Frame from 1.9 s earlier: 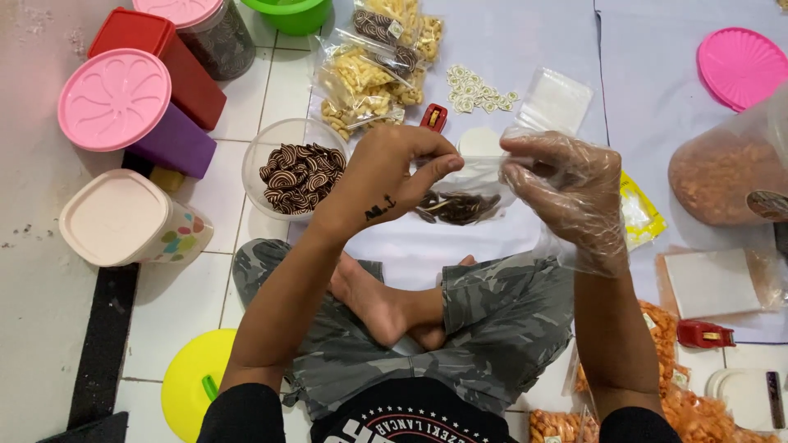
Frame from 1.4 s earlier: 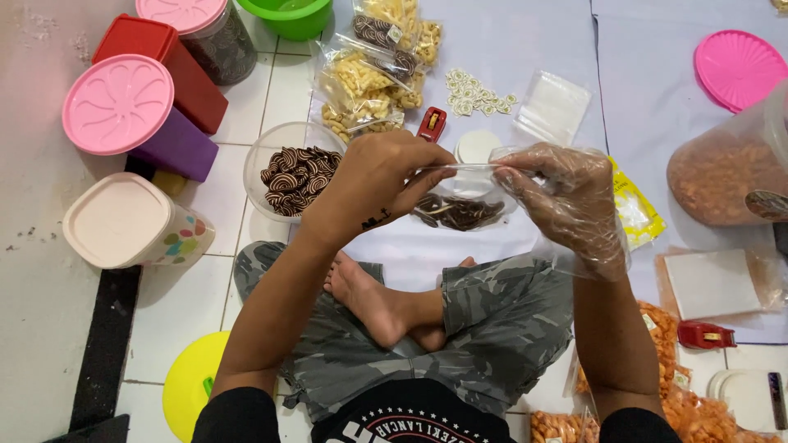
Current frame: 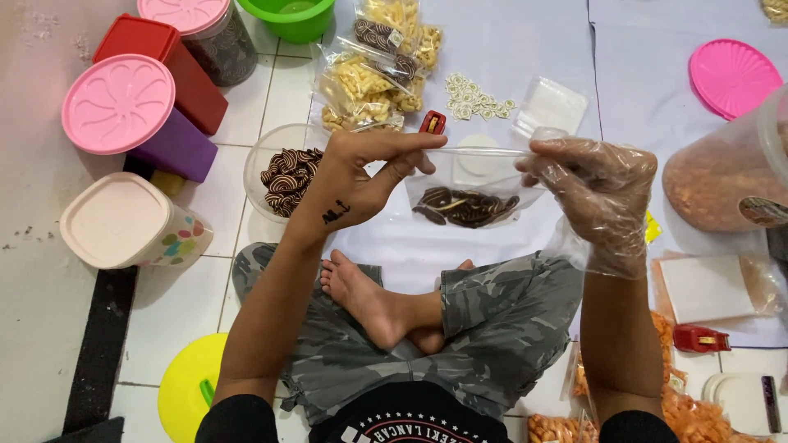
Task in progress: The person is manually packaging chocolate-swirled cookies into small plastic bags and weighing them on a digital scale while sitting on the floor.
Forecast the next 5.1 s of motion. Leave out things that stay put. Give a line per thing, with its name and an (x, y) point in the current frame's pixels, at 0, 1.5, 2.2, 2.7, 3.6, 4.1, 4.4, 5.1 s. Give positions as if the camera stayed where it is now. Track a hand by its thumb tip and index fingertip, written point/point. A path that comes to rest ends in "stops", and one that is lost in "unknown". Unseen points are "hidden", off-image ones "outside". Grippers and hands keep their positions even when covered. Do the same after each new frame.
clear plastic bag of chocolate-swirl cookies: (467, 192) (455, 181) (446, 185) (453, 184) (454, 179) (455, 180) (446, 182) (442, 189)
left hand: (419, 155)/(442, 138) (421, 161)/(427, 142) (422, 151)/(427, 137) (415, 149)/(427, 140) (414, 144)/(429, 139) (430, 158)/(438, 137) (427, 151)/(427, 106) (406, 144)/(427, 134)
right hand: (527, 162)/(533, 148) (517, 166)/(523, 140) (498, 181)/(493, 167) (514, 160)/(519, 157) (512, 153)/(515, 147) (528, 166)/(520, 150) (506, 169)/(518, 139) (512, 172)/(518, 159)

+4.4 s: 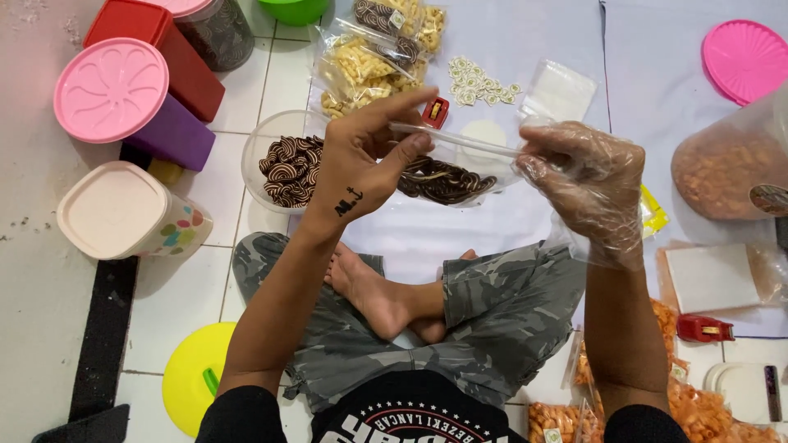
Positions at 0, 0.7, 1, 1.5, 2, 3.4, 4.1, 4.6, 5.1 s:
clear plastic bag of chocolate-swirl cookies: (451, 171) (447, 178) (449, 174) (457, 174) (450, 182) (444, 177) (432, 189) (437, 190) (455, 180)
left hand: (431, 139)/(431, 91) (409, 132)/(431, 120) (425, 142)/(433, 126) (429, 145)/(432, 128) (427, 138)/(438, 135) (425, 133)/(430, 130) (424, 131)/(437, 132) (426, 123)/(439, 121) (441, 123)/(448, 124)
right hand: (513, 158)/(526, 126) (520, 161)/(527, 147) (518, 151)/(522, 143) (533, 176)/(539, 163) (500, 166)/(502, 152) (551, 162)/(558, 143) (461, 172)/(466, 193) (485, 191)/(483, 204) (545, 189)/(528, 174)

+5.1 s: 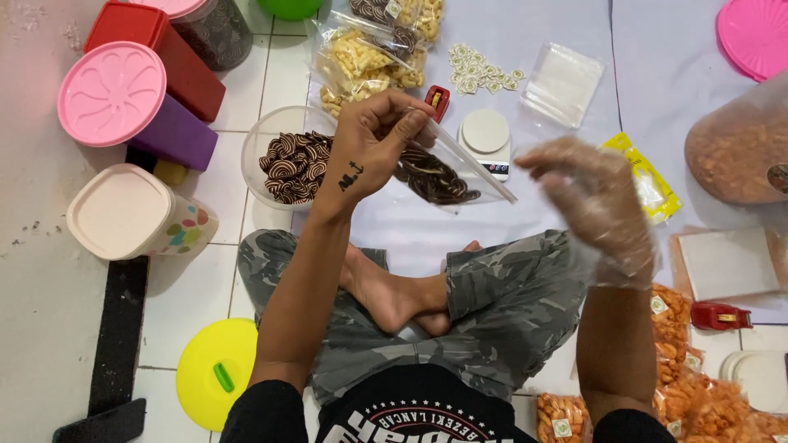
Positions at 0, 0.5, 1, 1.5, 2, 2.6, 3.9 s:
clear plastic bag of chocolate-swirl cookies: (443, 171) (466, 162) (555, 136) (537, 103) (510, 110) (501, 114) (487, 127)
left hand: (425, 113)/(433, 115) (455, 114)/(466, 111) (412, 141)/(422, 168) (436, 117)/(428, 119) (432, 105)/(424, 118) (424, 113)/(425, 121) (465, 131)/(472, 127)
right hand: (535, 177)/(519, 162) (485, 149)/(482, 147) (585, 129)/(583, 129) (560, 99)/(558, 99) (529, 108)/(530, 110) (521, 110)/(522, 113) (502, 120)/(503, 122)

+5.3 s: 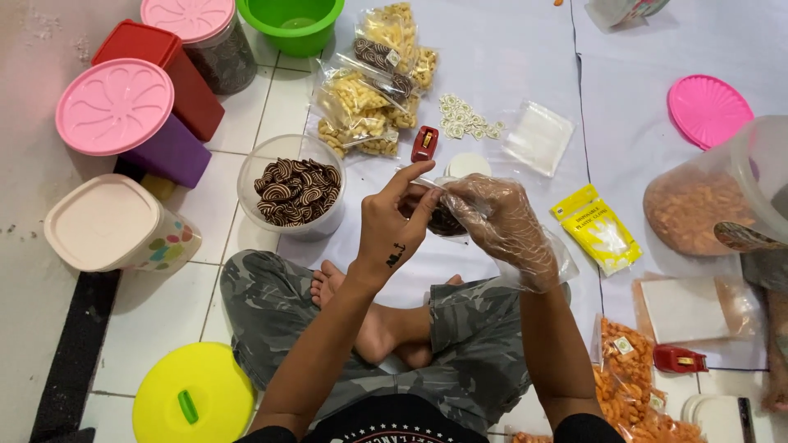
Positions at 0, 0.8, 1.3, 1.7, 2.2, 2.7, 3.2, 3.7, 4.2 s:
clear plastic bag of chocolate-swirl cookies: (443, 212) (447, 222) (452, 226) (450, 224) (451, 230) (448, 219) (448, 203) (424, 180) (390, 72)
left hand: (433, 189)/(432, 163) (444, 197)/(433, 199) (447, 196)/(451, 196) (445, 199)/(445, 192) (441, 209)/(432, 205) (420, 202)/(414, 205) (423, 199)/(421, 207) (408, 194)/(405, 189) (354, 217)/(347, 198)
right hand: (450, 193)/(435, 188) (455, 202)/(449, 198) (468, 208)/(464, 206) (467, 204)/(464, 202) (458, 210)/(455, 207) (470, 250)/(496, 158) (438, 232)/(438, 198) (419, 171)/(433, 155) (367, 53)/(387, 58)

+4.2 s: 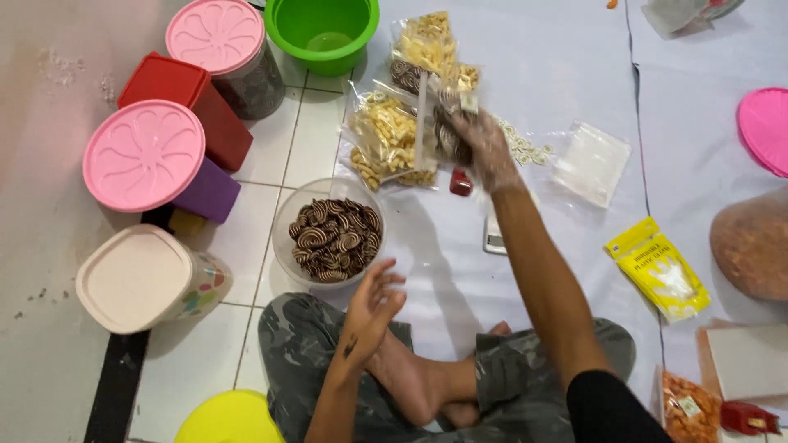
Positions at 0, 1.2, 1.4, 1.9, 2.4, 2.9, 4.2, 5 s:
clear plastic bag of chocolate-swirl cookies: (446, 126) (378, 94) (388, 92) (391, 93) (392, 95) (388, 147) stops
smartphone in dark case: hidden hidden hidden hidden hidden outside outside (67, 394)
left hand: (404, 291)/(392, 259) (329, 307)/(325, 294) (326, 308)/(322, 294) (317, 313)/(294, 296) (337, 366)/(299, 343) outside outside (138, 376)/(37, 436)
right hand: (422, 108)/(438, 101) (390, 92)/(391, 88) (409, 72)/(415, 82) (390, 114)/(394, 77) (391, 127)/(397, 80) (382, 214)/(395, 165) (395, 260)/(409, 216) (398, 262)/(415, 217)

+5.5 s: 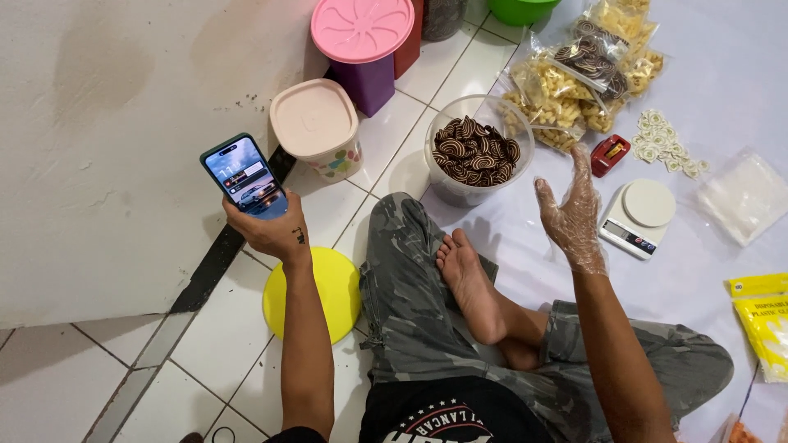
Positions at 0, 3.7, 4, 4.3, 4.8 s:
empty clear plastic bag: hidden (757, 193) outside (757, 230) (628, 247)
right hand: (540, 181)/(575, 146) (744, 215)/(739, 213) outside outside/(768, 222) (683, 244)/(696, 222)

